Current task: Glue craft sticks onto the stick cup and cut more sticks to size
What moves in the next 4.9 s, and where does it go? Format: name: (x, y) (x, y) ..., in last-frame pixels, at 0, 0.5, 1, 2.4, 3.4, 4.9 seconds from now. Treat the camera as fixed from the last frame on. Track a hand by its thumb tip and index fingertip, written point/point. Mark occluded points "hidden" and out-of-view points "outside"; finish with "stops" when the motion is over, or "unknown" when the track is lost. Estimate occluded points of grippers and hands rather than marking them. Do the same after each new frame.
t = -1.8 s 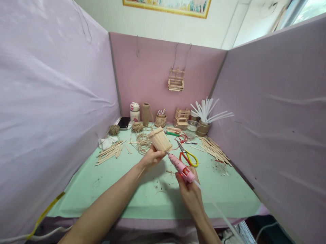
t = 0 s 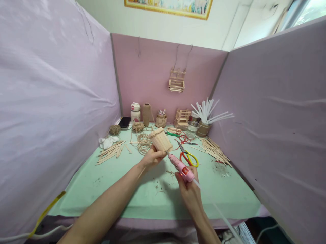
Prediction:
craft stick cup: (161, 140) (160, 141) (160, 140) (162, 143) (164, 142) (171, 141)
pink glue gun: (183, 169) (200, 164) hidden (213, 169) stops
left hand: (167, 153)/(165, 138) (166, 151)/(162, 137) (164, 151)/(162, 137) (166, 149)/(164, 145) (167, 148)/(164, 144) (165, 147)/(164, 142)
right hand: (179, 172)/(180, 174) (193, 166)/(192, 172) unknown

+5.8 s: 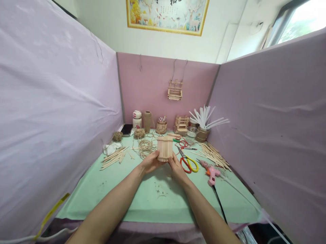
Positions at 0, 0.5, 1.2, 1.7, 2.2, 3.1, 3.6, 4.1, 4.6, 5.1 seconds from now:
craft stick cup: (165, 148) (162, 149) (128, 133) (124, 132) (133, 133) (170, 151) (169, 151) (169, 150) (162, 141) (161, 141)
loose tangle of twine: (146, 148) (146, 148) (146, 148) (147, 140) (128, 121) (127, 128) stops
left hand: (161, 150)/(165, 151) (161, 150)/(162, 146) (126, 136)/(130, 134) (120, 135)/(125, 133) (132, 136)/(132, 135) (154, 131)/(153, 132) unknown
right hand: (169, 155)/(167, 148) (170, 154)/(170, 147) (153, 149)/(153, 146) (144, 130)/(146, 128) (141, 121)/(141, 120) (168, 149)/(171, 141) (166, 151)/(172, 142) (167, 150)/(172, 141) (160, 142)/(163, 133) (167, 143)/(168, 139)

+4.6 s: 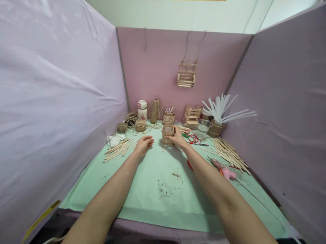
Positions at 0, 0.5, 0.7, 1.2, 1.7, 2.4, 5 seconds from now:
red and yellow scissors: (190, 163) (190, 163) (190, 163) (190, 163) (190, 163) (195, 156) (213, 175)
small bunch of craft sticks: (184, 129) (184, 129) (184, 129) (184, 129) (184, 129) (184, 129) (200, 110)
left hand: (154, 139)/(152, 136) (153, 141)/(154, 139) (158, 146)/(162, 143) (173, 163)/(172, 153) (166, 151)/(165, 153) (163, 151)/(164, 152) (197, 106)/(199, 106)
right hand: (166, 136)/(170, 126) (173, 137)/(175, 132) (189, 146)/(187, 142) (210, 168)/(205, 165) (225, 146)/(226, 144) (194, 158)/(197, 156) (205, 170)/(202, 170)

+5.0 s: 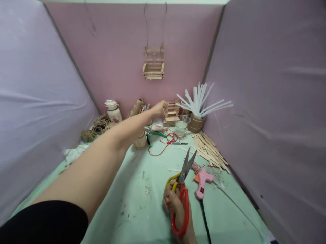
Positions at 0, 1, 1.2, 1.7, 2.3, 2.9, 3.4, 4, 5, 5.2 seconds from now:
red and yellow scissors: (181, 190) (176, 192) (175, 194) (174, 195) (158, 218) (178, 217) (160, 223) (150, 212) (150, 214) (153, 216)
small bunch of craft sticks: (166, 108) (120, 170) stops
single craft stick: hidden hidden hidden (119, 164) (138, 196) (143, 173) (137, 200) (133, 193) (138, 206) (140, 208)
left hand: (168, 103)/(170, 103) (119, 166)/(121, 164) (120, 169)/(122, 171) (124, 163)/(125, 163) (146, 178)/(146, 177) (150, 161)/(149, 162) (145, 179)/(146, 180) (141, 176)/(142, 179) (147, 185)/(145, 190) (147, 186)/(145, 192)
right hand: (170, 187)/(170, 183) (165, 191)/(169, 189) (163, 193)/(170, 191) (162, 193)/(167, 192) (149, 227)/(161, 223) (167, 217)/(176, 211) (151, 233)/(161, 229) (140, 224)/(147, 222) (137, 231)/(147, 231) (140, 239)/(152, 232)

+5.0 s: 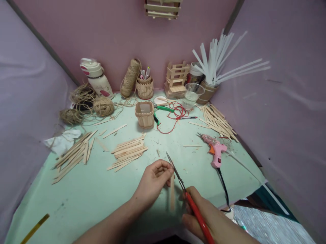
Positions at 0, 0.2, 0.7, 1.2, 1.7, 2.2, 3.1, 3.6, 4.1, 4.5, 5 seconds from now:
red and yellow scissors: (186, 194) (187, 193) (187, 190) (186, 189) (186, 189) (186, 191) (187, 193) (186, 194) (187, 194) (188, 195) (194, 197)
single craft stick: (172, 190) (173, 190) (174, 183) (173, 186) (173, 186) (174, 191) (173, 194) (173, 196) (173, 196) (174, 197) (167, 193)
left hand: (176, 168)/(172, 172) (176, 169)/(171, 173) (177, 169)/(173, 173) (177, 168)/(173, 173) (177, 167)/(173, 173) (176, 168)/(173, 174) (178, 172)/(174, 177) (179, 177)/(175, 181) (180, 177)/(175, 181) (180, 177)/(175, 182) (176, 174)/(172, 178)
right hand: (180, 212)/(186, 207) (181, 215)/(189, 206) (184, 216)/(191, 203) (181, 192)/(186, 200) (183, 190)/(187, 202) (181, 191)/(184, 205) (180, 195)/(188, 206) (180, 194)/(184, 209) unknown

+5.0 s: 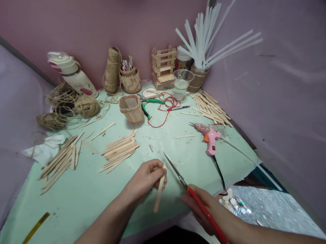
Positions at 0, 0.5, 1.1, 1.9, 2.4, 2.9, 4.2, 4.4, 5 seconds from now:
red and yellow scissors: (188, 189) (205, 164) (191, 134) (177, 143) (177, 143) (182, 167) (177, 167) stops
single craft stick: (160, 189) (178, 162) (157, 135) (154, 143) (166, 155) (155, 153) (161, 162) stops
left hand: (169, 168)/(166, 172) (177, 167)/(179, 170) (161, 135)/(163, 136) (146, 131)/(152, 131) (169, 156)/(165, 160) (161, 137)/(161, 142) (166, 146)/(160, 150) (164, 146)/(161, 151) (165, 148)/(162, 153)
right hand: (178, 191)/(191, 202) (194, 171)/(199, 179) (179, 137)/(187, 144) (162, 148)/(170, 149) (168, 149)/(174, 148) (179, 171)/(181, 181) (172, 176)/(180, 180) (172, 177)/(178, 177) (174, 183)/(180, 177)

